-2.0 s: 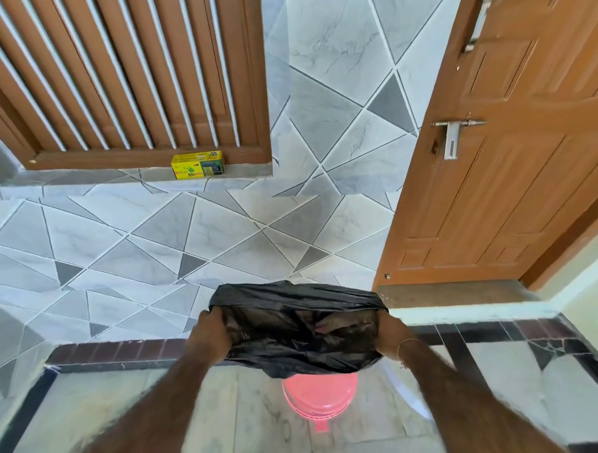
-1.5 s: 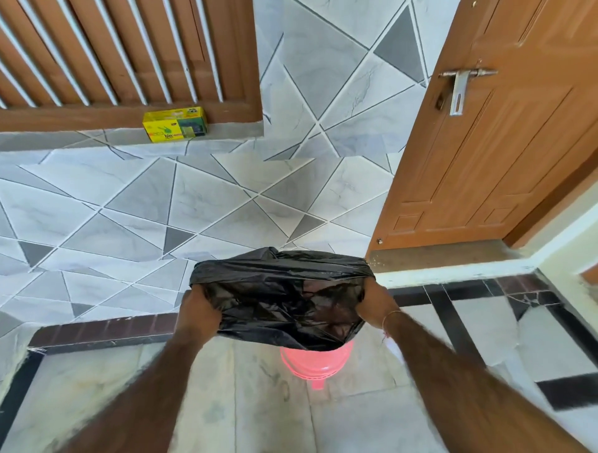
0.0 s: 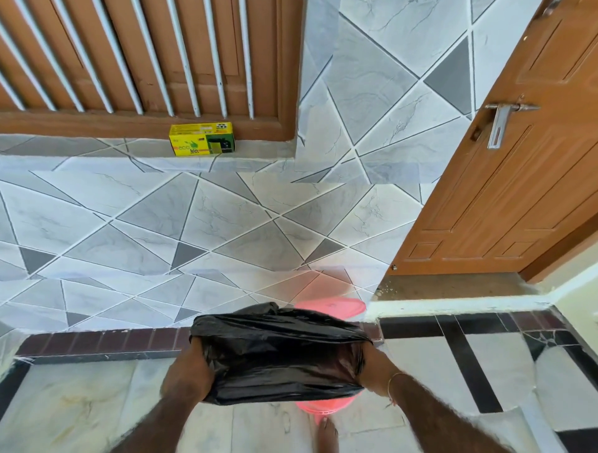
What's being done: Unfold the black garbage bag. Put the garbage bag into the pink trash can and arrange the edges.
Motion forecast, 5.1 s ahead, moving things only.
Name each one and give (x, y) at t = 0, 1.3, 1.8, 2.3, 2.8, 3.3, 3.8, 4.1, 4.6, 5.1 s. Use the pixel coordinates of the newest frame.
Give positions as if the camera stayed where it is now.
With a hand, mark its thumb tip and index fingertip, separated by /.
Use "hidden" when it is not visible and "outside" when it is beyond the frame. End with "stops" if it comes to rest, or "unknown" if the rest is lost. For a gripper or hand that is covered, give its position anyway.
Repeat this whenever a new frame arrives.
black garbage bag: (280, 355) (324, 357) (323, 367) (321, 385) (323, 363) (323, 362) (323, 361) (324, 389) (324, 363) (325, 365)
left hand: (214, 356)/(202, 337) (299, 348)/(287, 342) (282, 366)/(279, 360) (283, 386)/(274, 379) (287, 341)/(284, 348) (302, 326)/(297, 338) (302, 325)/(299, 338) (286, 360)/(281, 358) (286, 349)/(293, 349) (282, 363)/(293, 357)
right hand: (343, 369)/(349, 348) (356, 355)/(359, 350) (373, 384)/(375, 382) (370, 408)/(374, 405) (364, 351)/(365, 357) (343, 327)/(349, 339) (349, 333)/(349, 342) (362, 354)/(360, 354) (363, 350)/(360, 353) (369, 381)/(364, 378)

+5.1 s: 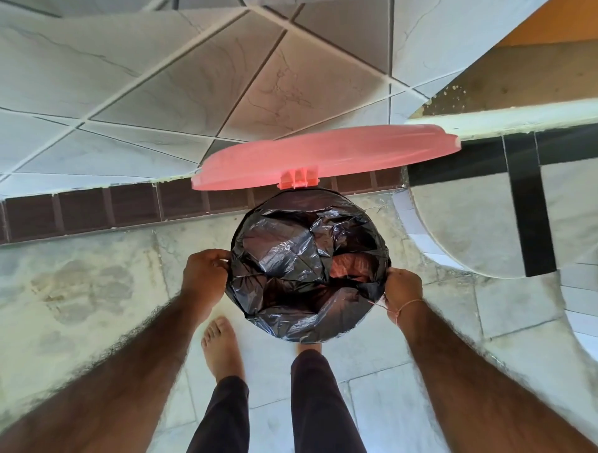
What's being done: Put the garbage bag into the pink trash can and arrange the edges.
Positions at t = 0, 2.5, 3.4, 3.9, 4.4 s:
black garbage bag: (307, 264) (305, 263) (303, 264) (312, 260) (320, 259)
left hand: (217, 276)/(239, 261) (236, 320)/(231, 309) (238, 216)/(252, 239) (240, 229)/(247, 234) (244, 226)/(249, 238)
right hand: (387, 276)/(380, 275) (367, 311)/(364, 306) (375, 204)/(371, 214) (288, 257)/(295, 250) (304, 274)/(306, 277)

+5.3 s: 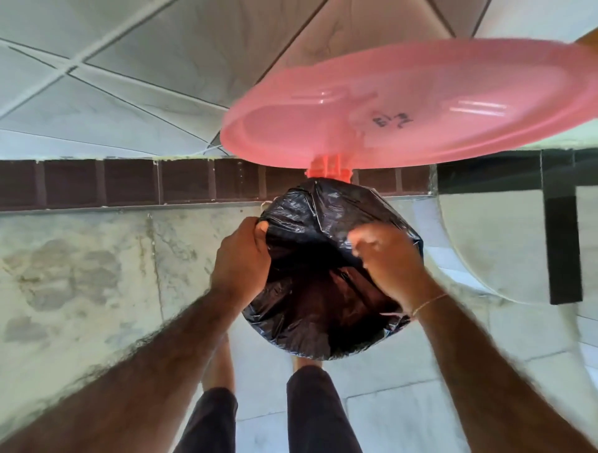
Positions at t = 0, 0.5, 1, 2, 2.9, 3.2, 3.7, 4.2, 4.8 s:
left hand: (262, 218)/(264, 228) (262, 214)/(263, 241) (261, 214)/(261, 240) (299, 178)/(295, 201) (228, 255)/(237, 259) (258, 315)/(250, 292) (242, 318)/(243, 304) (311, 279)/(318, 266) (299, 308)/(303, 303)
right hand: (358, 242)/(344, 238) (387, 181)/(378, 194) (413, 191)/(408, 188) (392, 169)/(367, 201) (431, 269)/(416, 275) (386, 330)/(379, 320) (387, 323)/(378, 323) (342, 277)/(332, 249) (338, 320)/(326, 302)

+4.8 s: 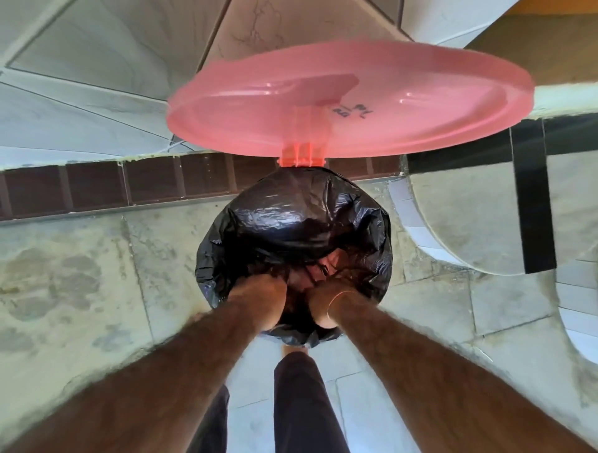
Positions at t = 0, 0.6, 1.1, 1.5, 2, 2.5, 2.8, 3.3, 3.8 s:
left hand: (270, 298)/(275, 292) (252, 276)/(259, 270) (259, 254)/(263, 248) (270, 206)/(279, 199) (192, 255)/(204, 282) (198, 278)/(215, 289) (188, 273)/(208, 292) (205, 274)/(202, 301) outside/(69, 366)
right hand: (312, 306)/(302, 289) (315, 217)/(313, 218) (310, 250)/(306, 231) (334, 218)/(320, 208) (405, 271)/(390, 288) (385, 308)/(351, 308) (391, 294)/(378, 300) (371, 293)/(361, 290) outside

